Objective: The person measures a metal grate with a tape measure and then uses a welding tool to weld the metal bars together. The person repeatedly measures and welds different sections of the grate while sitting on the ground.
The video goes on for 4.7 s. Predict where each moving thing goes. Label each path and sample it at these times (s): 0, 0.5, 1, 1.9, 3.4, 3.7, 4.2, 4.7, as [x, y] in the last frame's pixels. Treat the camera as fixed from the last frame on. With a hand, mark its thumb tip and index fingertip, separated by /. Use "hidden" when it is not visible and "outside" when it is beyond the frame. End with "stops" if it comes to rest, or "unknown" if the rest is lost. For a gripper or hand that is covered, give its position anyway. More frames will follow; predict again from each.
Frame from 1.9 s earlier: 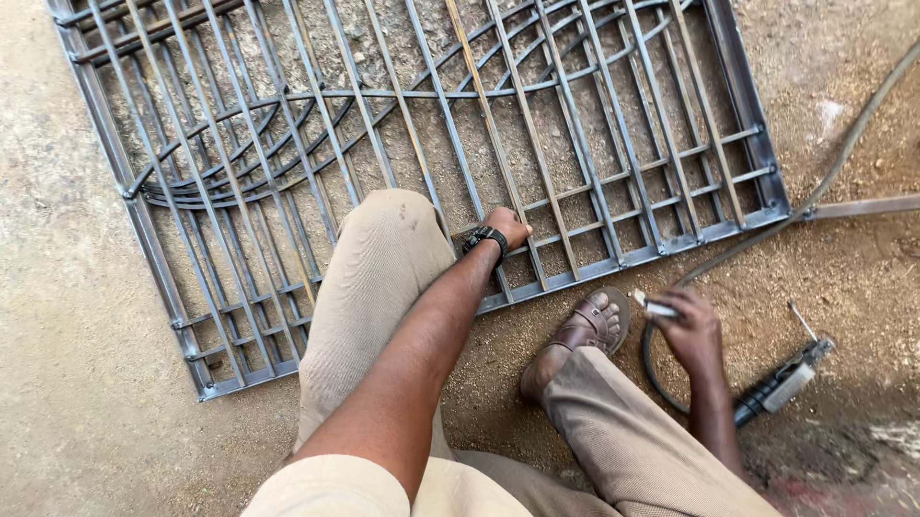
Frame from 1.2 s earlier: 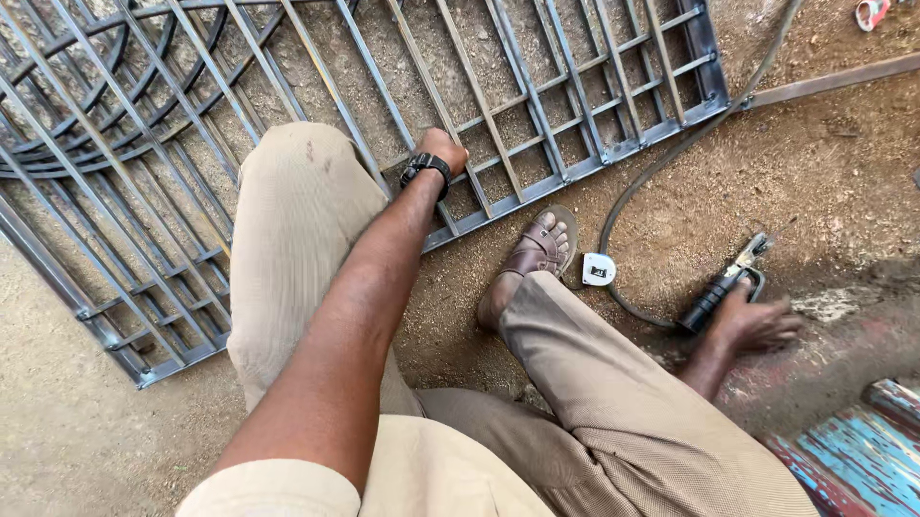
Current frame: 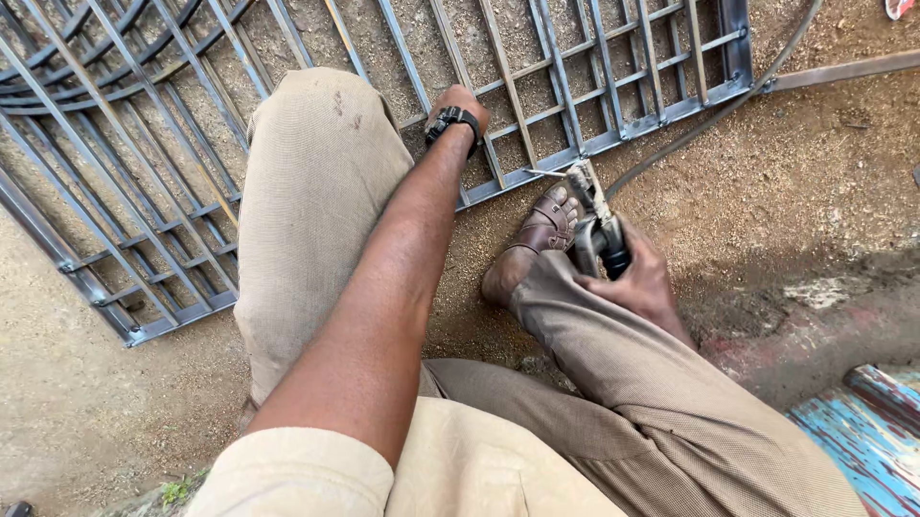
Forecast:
black welding electrode holder with cable: [601, 223] [559, 233] [553, 226] [553, 225] [565, 229] [570, 228] [577, 232] [767, 187]
left hand: [480, 119]/[474, 112] [477, 105]/[475, 106] [479, 112]/[477, 106] [483, 109]/[479, 106] [496, 110]/[485, 100] [491, 107]/[481, 98] [489, 106]/[480, 103] [504, 112]/[483, 85]
right hand: [581, 287]/[623, 218] [550, 284]/[596, 222] [544, 284]/[588, 220] [545, 284]/[589, 218] [558, 278]/[594, 214] [556, 288]/[597, 215] [558, 285]/[603, 214] [699, 240]/[784, 201]

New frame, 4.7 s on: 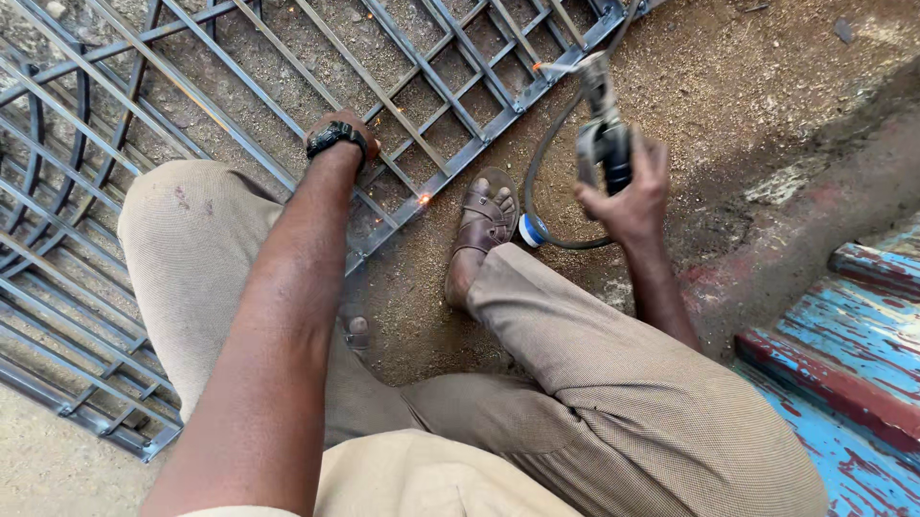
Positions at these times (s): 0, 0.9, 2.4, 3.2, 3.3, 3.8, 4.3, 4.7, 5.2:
white and blue tape measure: [532, 230] [521, 239] [531, 50] [533, 49] [533, 49] [503, 81] [506, 86] [536, 157] [520, 229]
black welding electrode holder with cable: [605, 129] [675, 133] [675, 133] [675, 133] [675, 133] [675, 133] [675, 133] [675, 133] [696, 148]
left hand: [376, 145]/[349, 129] [431, 86]/[410, 98] [385, 114]/[386, 117] [387, 114]/[387, 118] [387, 114]/[387, 119] [393, 111]/[390, 117] stops
right hand: [585, 192]/[638, 130] [519, 254]/[530, 218] [526, 66]/[519, 67] [525, 72]/[518, 66] [525, 72]/[519, 67] [495, 88]/[492, 91] [495, 99]/[492, 99] [520, 177]/[518, 160] [703, 141]/[730, 153]

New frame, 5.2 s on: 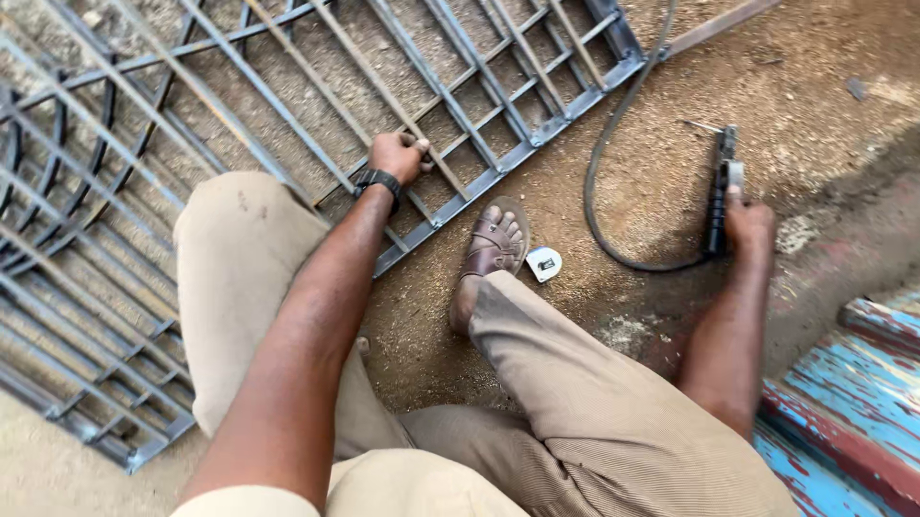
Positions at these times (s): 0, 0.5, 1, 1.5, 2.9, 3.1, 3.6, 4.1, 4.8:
black welding electrode holder with cable: [723, 192] [737, 165] [505, 243] [498, 236] [520, 226] [520, 228] [509, 233] stops
right hand: [729, 184]/[756, 196] [736, 200]/[751, 173] [509, 288]/[543, 232] [508, 283]/[546, 221] [523, 272]/[554, 227] [526, 274]/[551, 228] [510, 280]/[552, 221] stops

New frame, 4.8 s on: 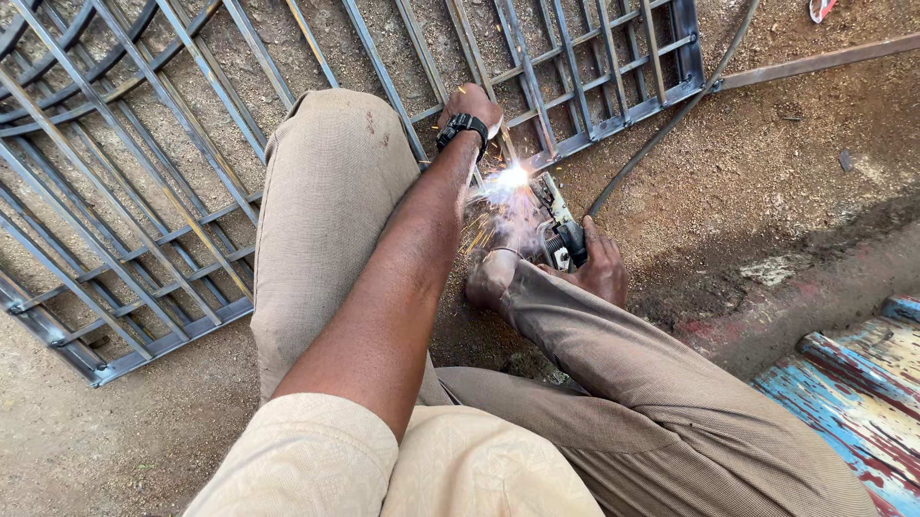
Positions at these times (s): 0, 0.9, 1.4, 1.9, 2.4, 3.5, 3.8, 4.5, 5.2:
white and blue tape measure: [558, 254] [558, 254] [558, 254] [558, 254] [572, 265] [641, 205] hidden hidden hidden
black welding electrode holder with cable: [561, 221] [560, 222] [568, 219] [706, 242] [704, 244] hidden hidden hidden hidden
left hand: [491, 110]/[482, 106] [495, 113]/[484, 107] [490, 110]/[481, 106] [491, 116]/[479, 112] [490, 109]/[482, 117] [483, 99]/[483, 112] [287, 177]/[281, 182] [303, 194]/[293, 196] [300, 206]/[289, 200]
right hand: [539, 269]/[590, 220] [541, 269]/[591, 217] [551, 264]/[606, 210] [705, 250]/[724, 236] [569, 286]/[575, 249] [623, 187]/[618, 157] [592, 194]/[587, 173] [559, 200]/[556, 179] [564, 195]/[563, 173]

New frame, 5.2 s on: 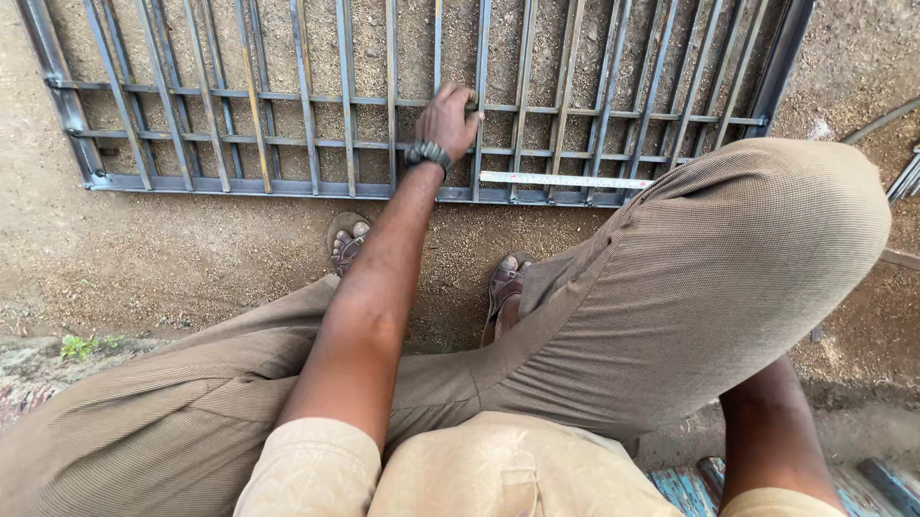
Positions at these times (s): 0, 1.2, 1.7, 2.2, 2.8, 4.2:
white and blue tape measure: hidden hidden hidden [550, 172] [491, 145] [494, 124]
left hand: [477, 113]/[469, 103] [482, 185]/[465, 189] [477, 181]/[468, 185] [473, 174]/[463, 177] [474, 176]/[463, 172] [463, 177]/[459, 172]
right hand: [694, 219]/[701, 202] [669, 233]/[677, 216] [660, 208]/[668, 190] [554, 159]/[554, 143] [501, 140]/[517, 112] [501, 117]/[501, 105]

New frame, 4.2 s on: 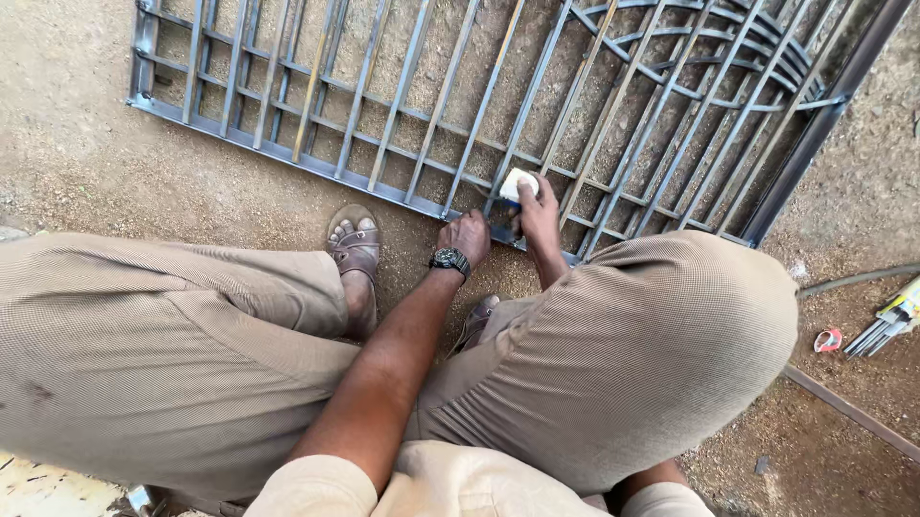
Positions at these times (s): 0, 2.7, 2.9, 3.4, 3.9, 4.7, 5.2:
right hand: [527, 183]/[529, 174] [507, 273]/[534, 209] stops

